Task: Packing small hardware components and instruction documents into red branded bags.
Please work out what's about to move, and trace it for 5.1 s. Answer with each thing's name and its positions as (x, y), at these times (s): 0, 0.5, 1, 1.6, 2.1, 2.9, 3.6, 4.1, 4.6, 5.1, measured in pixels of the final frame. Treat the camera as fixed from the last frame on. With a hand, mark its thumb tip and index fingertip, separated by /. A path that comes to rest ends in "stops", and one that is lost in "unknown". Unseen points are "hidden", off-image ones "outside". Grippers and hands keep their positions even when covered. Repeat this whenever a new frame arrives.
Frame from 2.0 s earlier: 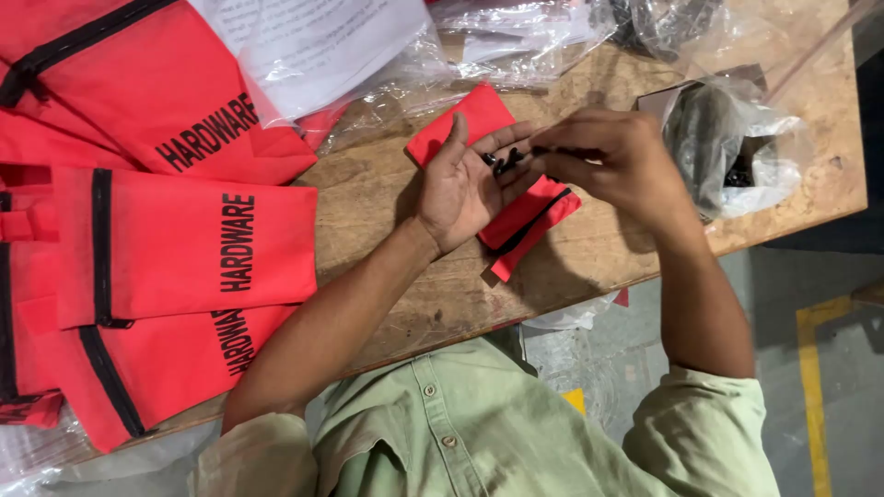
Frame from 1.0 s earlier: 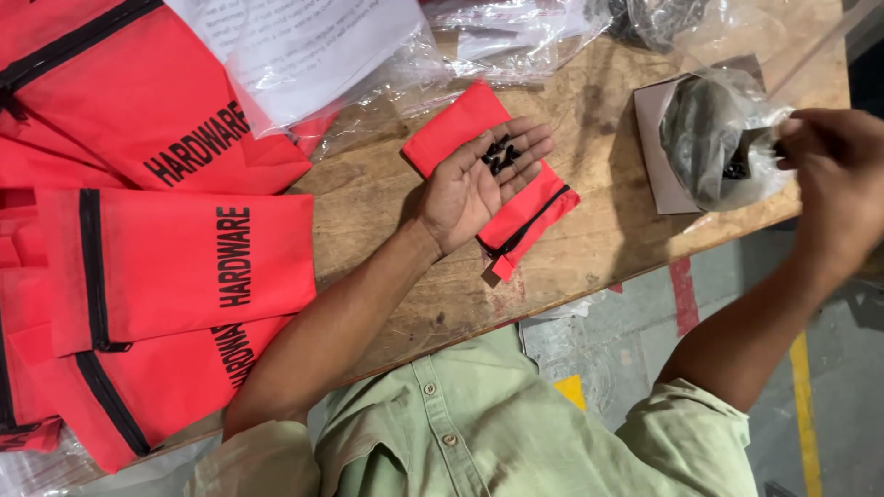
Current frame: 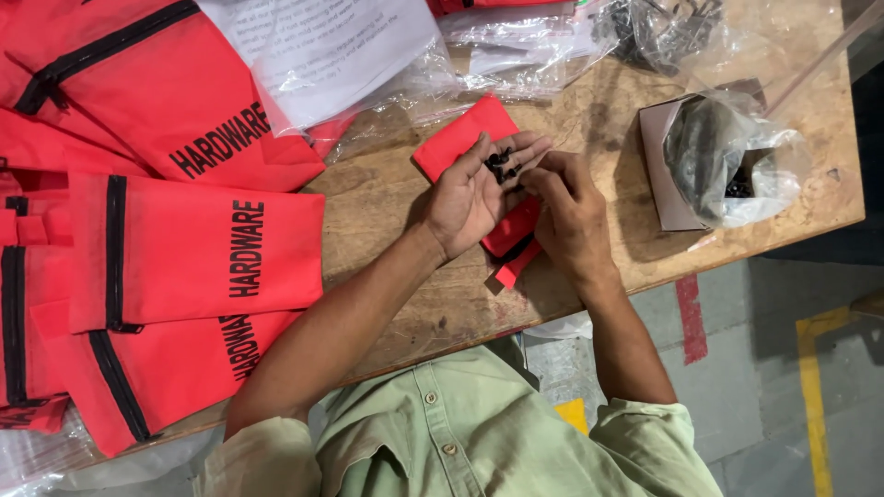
right hand: (549, 193)/(528, 174) (522, 191)/(517, 170) (514, 193)/(512, 169) (541, 172)/(535, 157) (520, 178)/(522, 163) (527, 175)/(524, 155) (586, 158)/(566, 150) (528, 151)/(524, 140) (503, 174)/(498, 144) (556, 165)/(542, 162)

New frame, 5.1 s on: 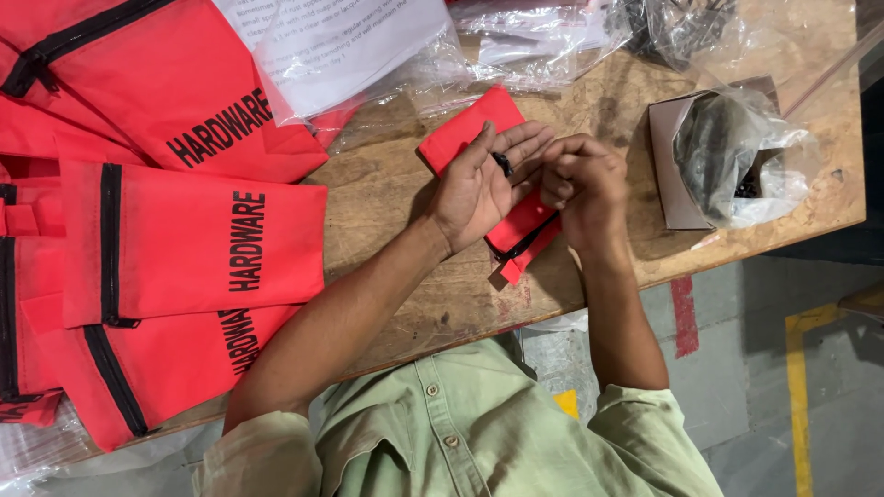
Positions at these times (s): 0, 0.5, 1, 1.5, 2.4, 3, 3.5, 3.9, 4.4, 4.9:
red HARDWARE zipper pouch: (503, 184) (503, 184) (503, 184) (488, 158) (502, 139) (485, 138) (477, 169) (472, 163) (472, 163) (481, 166)
bunch of small black screws: (503, 164) (504, 161) (552, 191) (599, 220) (537, 200) hidden hidden hidden hidden hidden
left hand: (484, 122)/(540, 125) (490, 128)/(542, 129) (489, 126)/(537, 129) (532, 220)/(529, 195) (508, 162)/(513, 147) (501, 162)/(509, 144) (466, 228)/(477, 159) (454, 222)/(469, 160) (467, 244)/(487, 184) (510, 246)/(520, 234)
right hand: (569, 161)/(555, 157) (570, 163)/(564, 161) (513, 170)/(512, 160) (641, 200)/(598, 189) (580, 178)/(550, 180) (571, 121)/(500, 171) (533, 220)/(533, 213) (479, 261)/(469, 234) (508, 220)/(508, 226) (532, 216)/(528, 197)

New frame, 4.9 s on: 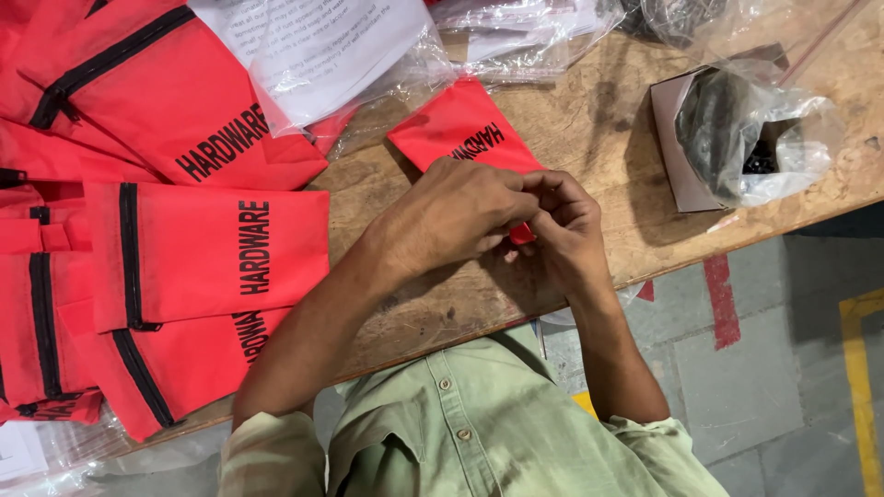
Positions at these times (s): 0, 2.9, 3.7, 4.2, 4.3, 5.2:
red HARDWARE zipper pouch: (472, 155) (109, 131) stops
white printed instruction sheet: (329, 48) (329, 48) (329, 48) (329, 48) (329, 48) outside
left hand: (503, 233)/(511, 220) (465, 250)/(483, 213) (503, 169)/(513, 161) (504, 158)/(505, 147) (504, 161)/(500, 152) (496, 157)/(492, 145)

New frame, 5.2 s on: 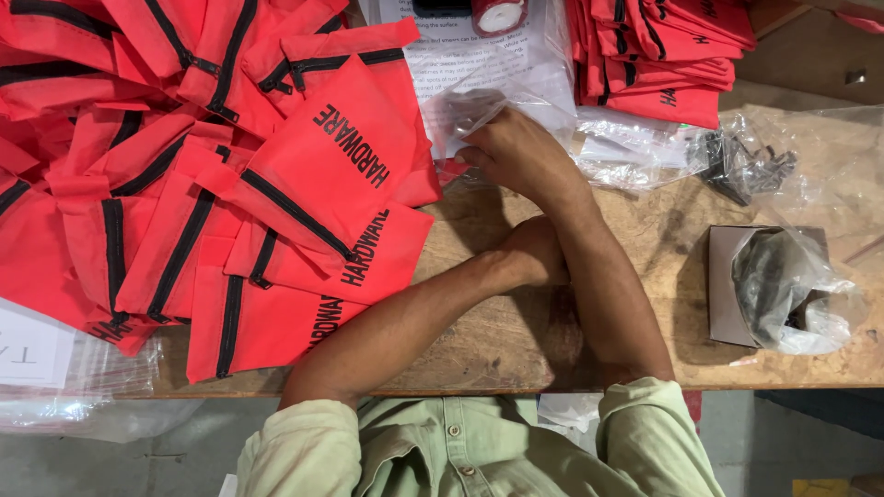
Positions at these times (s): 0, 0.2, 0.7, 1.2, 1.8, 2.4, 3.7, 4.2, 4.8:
white printed instruction sheet: (483, 69) (486, 70) (487, 68) (502, 79) (721, 305) (592, 229) (615, 288) (637, 285) (575, 271)
left hand: (569, 267)/(566, 256) (570, 266)/(568, 256) (488, 271)/(496, 264) (485, 285)/(504, 281) (563, 238)/(592, 247) (531, 179)/(579, 195) (533, 283)/(549, 273) (543, 263)/(559, 225) (528, 214)/(549, 195)
right hand: (465, 159)/(467, 142) (470, 148)/(463, 134) (469, 145)/(463, 137) (489, 127)/(487, 111) (784, 335)/(855, 348) (547, 370)/(554, 345) (687, 328)/(677, 309) (688, 331)/(707, 315) (542, 327)/(551, 297)

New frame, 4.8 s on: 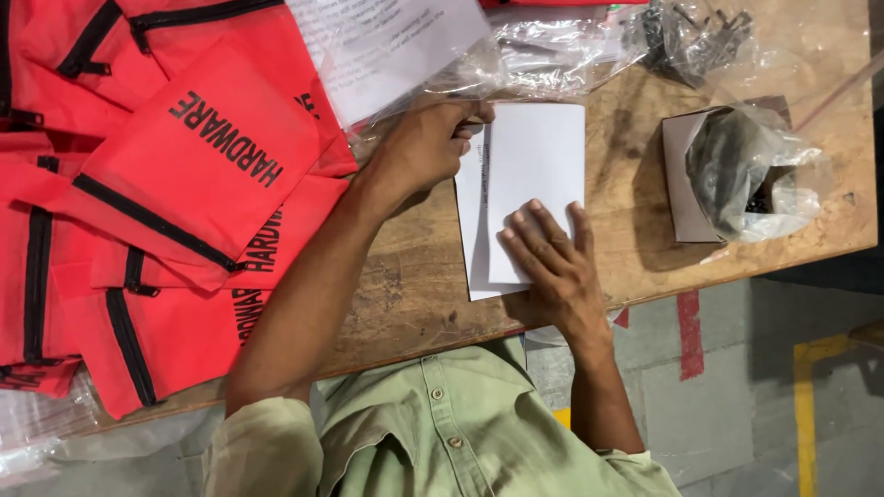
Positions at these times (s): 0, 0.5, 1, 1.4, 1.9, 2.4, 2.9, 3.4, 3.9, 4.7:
white printed instruction sheet: (525, 196) (507, 197) (504, 196) (504, 198) (503, 198) (503, 197) (502, 202) (506, 207) (510, 211) (514, 213)
left hand: (466, 143)/(486, 116) (436, 121)/(449, 102) (425, 119)/(445, 99) (427, 123)/(445, 100) (428, 124)/(448, 100) (429, 122)/(453, 97) (532, 201)/(555, 162) (531, 205)/(546, 138) (532, 209)/(544, 140) (534, 217)/(544, 145)
right hand: (506, 262)/(505, 229) (492, 281)/(471, 245) (485, 300)/(464, 253) (486, 305)/(461, 252) (484, 305)/(459, 251) (483, 299)/(460, 253) (499, 293)/(491, 249) (546, 169)/(550, 132) (573, 313)/(569, 293) (569, 179)/(569, 185)

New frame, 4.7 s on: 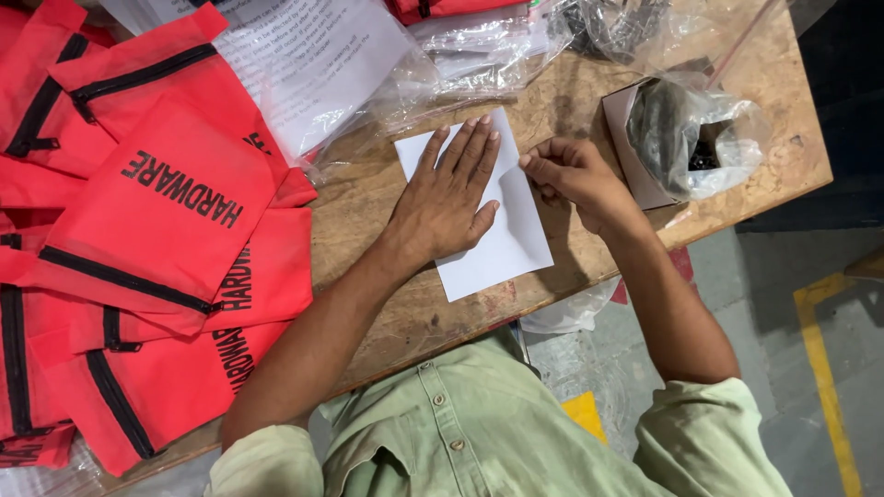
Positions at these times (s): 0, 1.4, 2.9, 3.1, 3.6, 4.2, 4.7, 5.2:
white printed instruction sheet: (475, 204) (498, 179) (490, 189) (487, 188) (488, 194) (507, 204) stops
left hand: (495, 204)/(491, 133) (468, 190)/(451, 166) (446, 177)/(460, 130) (504, 210)/(545, 167) (522, 227)/(525, 159) (527, 245)/(508, 146) (529, 252)/(537, 156) (489, 182)/(485, 176)
right hand: (522, 162)/(524, 168) (537, 234)/(518, 216) (523, 248)/(505, 238) (538, 242)/(514, 236) (538, 228)/(532, 192) (539, 240)/(544, 199) (536, 228)/(553, 217) (557, 85)/(567, 68)

